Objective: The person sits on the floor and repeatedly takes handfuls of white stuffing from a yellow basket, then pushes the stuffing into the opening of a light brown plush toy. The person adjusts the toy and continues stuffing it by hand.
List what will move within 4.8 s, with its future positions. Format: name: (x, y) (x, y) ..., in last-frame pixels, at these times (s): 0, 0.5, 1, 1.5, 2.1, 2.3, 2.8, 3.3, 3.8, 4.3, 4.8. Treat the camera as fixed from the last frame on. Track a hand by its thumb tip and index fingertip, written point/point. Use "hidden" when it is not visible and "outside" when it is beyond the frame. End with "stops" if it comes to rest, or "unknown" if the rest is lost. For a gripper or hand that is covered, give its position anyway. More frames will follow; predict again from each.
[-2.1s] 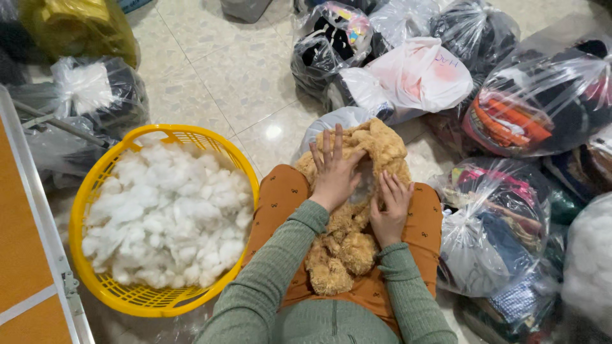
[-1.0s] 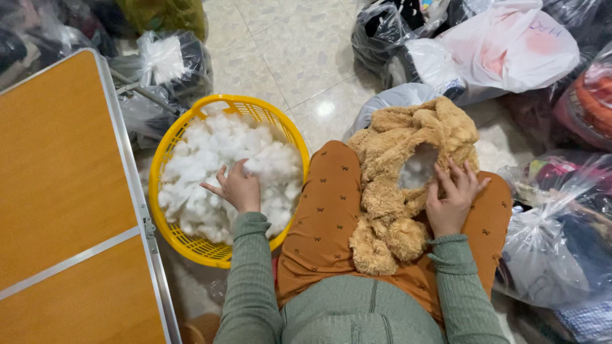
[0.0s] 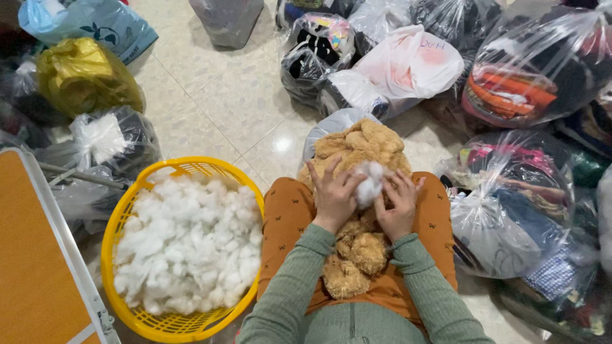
left hand: (352, 185)/(365, 178) (362, 202)/(361, 176) (323, 173)/(324, 129) (355, 182)/(344, 139) (319, 164)/(320, 126) (342, 174)/(328, 133) (337, 185)/(317, 144) (331, 180)/(317, 138) (352, 185)/(331, 154) (350, 200)/(336, 174) (355, 195)/(343, 157)
right hand: (378, 191)/(380, 179) (372, 190)/(376, 178) (382, 191)/(373, 180) (379, 190)/(371, 179) (373, 190)/(367, 184) (374, 189)/(373, 173) (373, 193)/(377, 170) (374, 193)/(372, 171) (375, 198)/(376, 171) (373, 194)/(378, 165) (377, 204)/(379, 173)

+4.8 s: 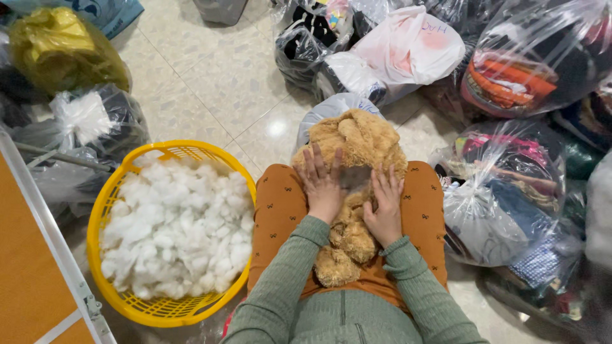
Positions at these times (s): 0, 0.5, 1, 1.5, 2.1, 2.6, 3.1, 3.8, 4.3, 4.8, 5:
clump of white stuffing: hidden hidden hidden hidden (205, 207) (338, 184) (362, 186) (354, 194) (352, 192) (353, 195) hidden
left hand: (347, 189)/(337, 150) (340, 182)/(316, 152) (294, 171)/(275, 153) (246, 206)/(232, 174) (196, 217)/(193, 199) (342, 185)/(342, 171) (347, 201)/(353, 187) (358, 189)/(321, 148) (344, 185)/(308, 150) (342, 190)/(314, 151) (357, 192)/(315, 153)
right hand: (369, 200)/(374, 169) (367, 186)/(371, 164) (367, 193)/(372, 163) (367, 192)/(367, 173) (372, 193)/(377, 167) (371, 192)/(378, 167) (372, 192)/(378, 165) (372, 192)/(377, 165) (371, 192)/(374, 165) stops

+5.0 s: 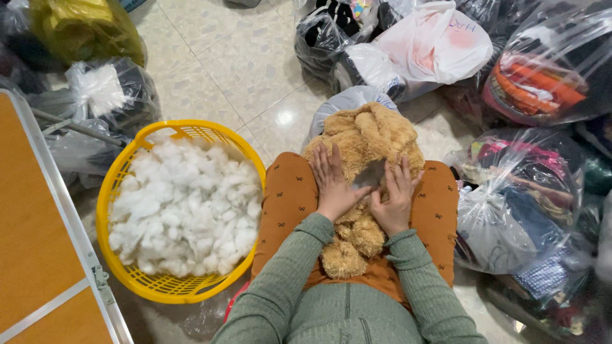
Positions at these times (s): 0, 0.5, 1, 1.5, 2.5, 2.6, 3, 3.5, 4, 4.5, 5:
clump of white stuffing: hidden hidden hidden hidden hidden hidden (213, 191) (195, 192) (277, 182) (379, 171) (370, 178)
left hand: (370, 188)/(331, 146) (361, 185)/(336, 146) (351, 171)/(344, 147) (266, 163)/(249, 146) (238, 200)/(207, 177) (238, 200)/(210, 170) (229, 199)/(222, 187) (193, 201)/(185, 191) (259, 193)/(265, 179) (367, 182)/(372, 173) (363, 202)/(371, 178)

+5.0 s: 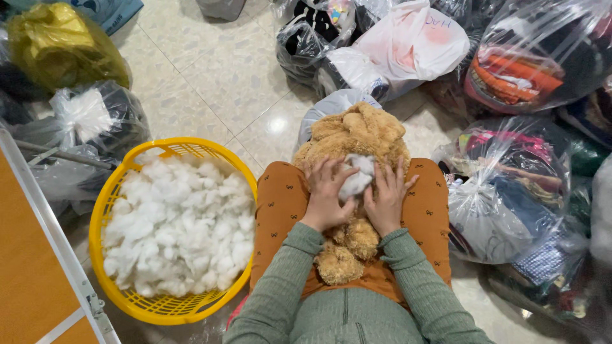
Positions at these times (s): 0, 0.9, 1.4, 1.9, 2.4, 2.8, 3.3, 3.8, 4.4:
light brown plush toy: (351, 186) (349, 186) (346, 185) (349, 187) (348, 185) (351, 187) (351, 186) (354, 184) (370, 174)
clump of white stuffing: (357, 176) (356, 177) (352, 176) (353, 181) (358, 177) (372, 179) (360, 181) hidden hidden
left hand: (352, 199)/(357, 175) (346, 173)/(337, 168) (329, 171)/(327, 175) (333, 173)/(330, 175) (333, 174)/(330, 177) (345, 182)/(342, 183) (340, 177)/(337, 178) (339, 164)/(342, 166) (414, 119)/(430, 98)
right hand: (370, 186)/(377, 162) (364, 183)/(371, 164) (348, 191)/(364, 163) (351, 195)/(361, 176) (353, 179)/(386, 144) (393, 163)/(399, 148) (365, 183)/(386, 133) (394, 170)/(399, 167) (364, 196)/(377, 182)

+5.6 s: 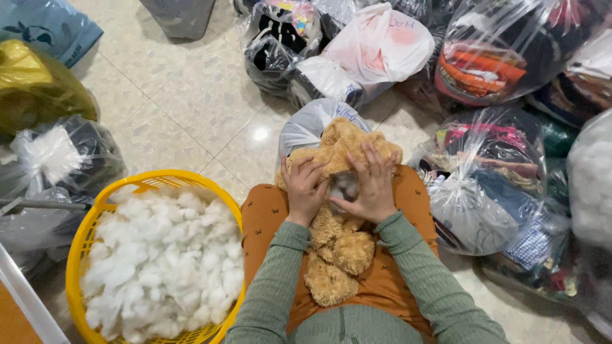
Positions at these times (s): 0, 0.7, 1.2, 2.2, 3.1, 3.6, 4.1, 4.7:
light brown plush toy: (338, 203) (339, 200) (342, 199) (347, 200) (343, 196) stops
right hand: (333, 198)/(351, 156) (336, 201)/(347, 150) (368, 134)/(365, 130) (405, 124)/(413, 146) (366, 164)/(366, 121) (350, 169)/(357, 115) (361, 137)/(357, 127) (355, 151)/(357, 120)

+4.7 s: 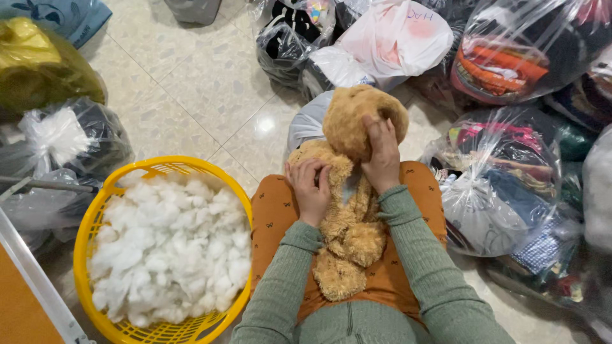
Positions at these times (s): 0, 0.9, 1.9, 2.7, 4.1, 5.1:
right hand: (364, 148)/(370, 116) (358, 164)/(359, 158) (359, 126)/(357, 120) (371, 125)/(363, 115) (372, 159)/(364, 136) (370, 155)/(375, 154)

